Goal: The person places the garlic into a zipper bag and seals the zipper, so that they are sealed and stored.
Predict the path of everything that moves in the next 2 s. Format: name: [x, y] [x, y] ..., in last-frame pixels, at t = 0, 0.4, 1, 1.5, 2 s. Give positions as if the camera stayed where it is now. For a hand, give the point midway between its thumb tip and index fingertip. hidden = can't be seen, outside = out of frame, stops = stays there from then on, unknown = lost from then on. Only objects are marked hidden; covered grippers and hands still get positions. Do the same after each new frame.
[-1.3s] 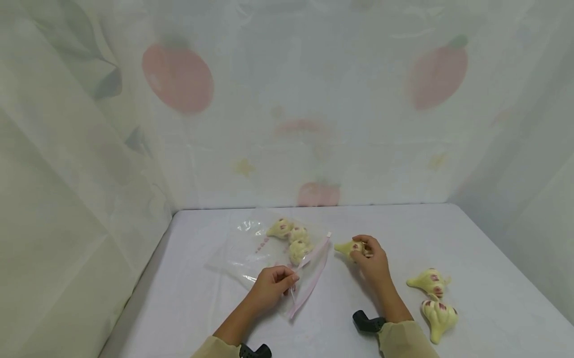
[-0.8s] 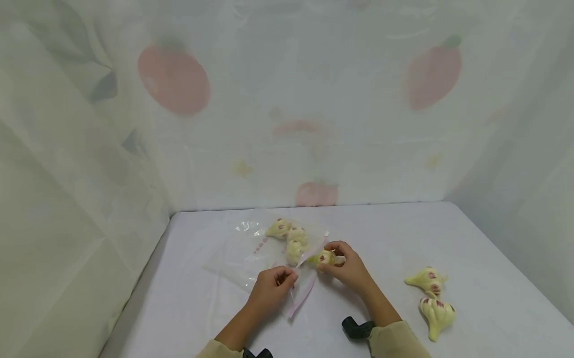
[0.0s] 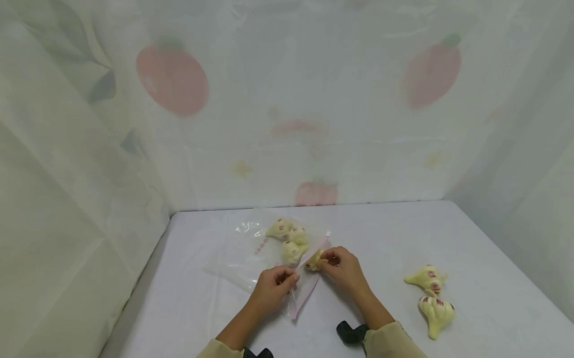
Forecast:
garlic bulb: [314, 261] [313, 260] [311, 260] [304, 256] [301, 251]
right hand: [315, 263] [314, 264] [313, 263] [306, 263] [304, 267]

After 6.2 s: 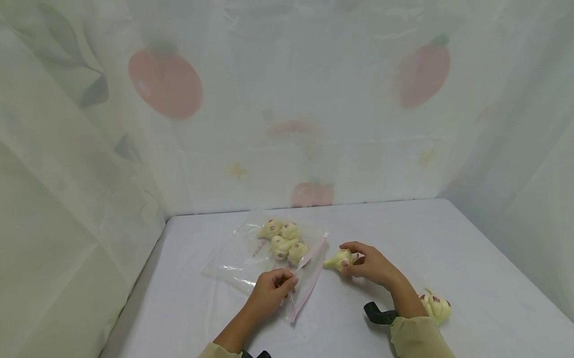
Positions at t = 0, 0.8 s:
garlic bulb: [343, 261] [321, 263]
right hand: [335, 260] [311, 263]

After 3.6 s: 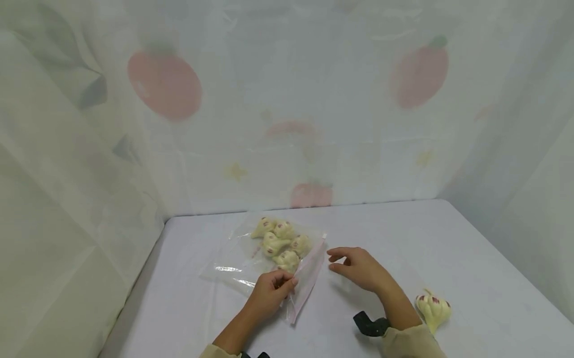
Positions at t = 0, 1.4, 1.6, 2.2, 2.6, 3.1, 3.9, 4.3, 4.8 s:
garlic bulb: [433, 310] [386, 293] [364, 275] [351, 263] [352, 262] [350, 264] [348, 261] [343, 263] [342, 265]
right hand: [323, 261] [375, 290] [352, 271] [342, 258] [342, 256] [339, 262] [344, 268] stops

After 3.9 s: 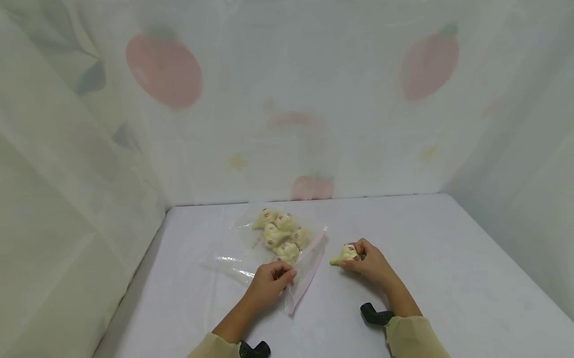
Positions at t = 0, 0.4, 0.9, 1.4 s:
garlic bulb: [348, 255] [343, 256] [341, 258] [320, 259]
right hand: [344, 261] [344, 259] [343, 262] [319, 265]

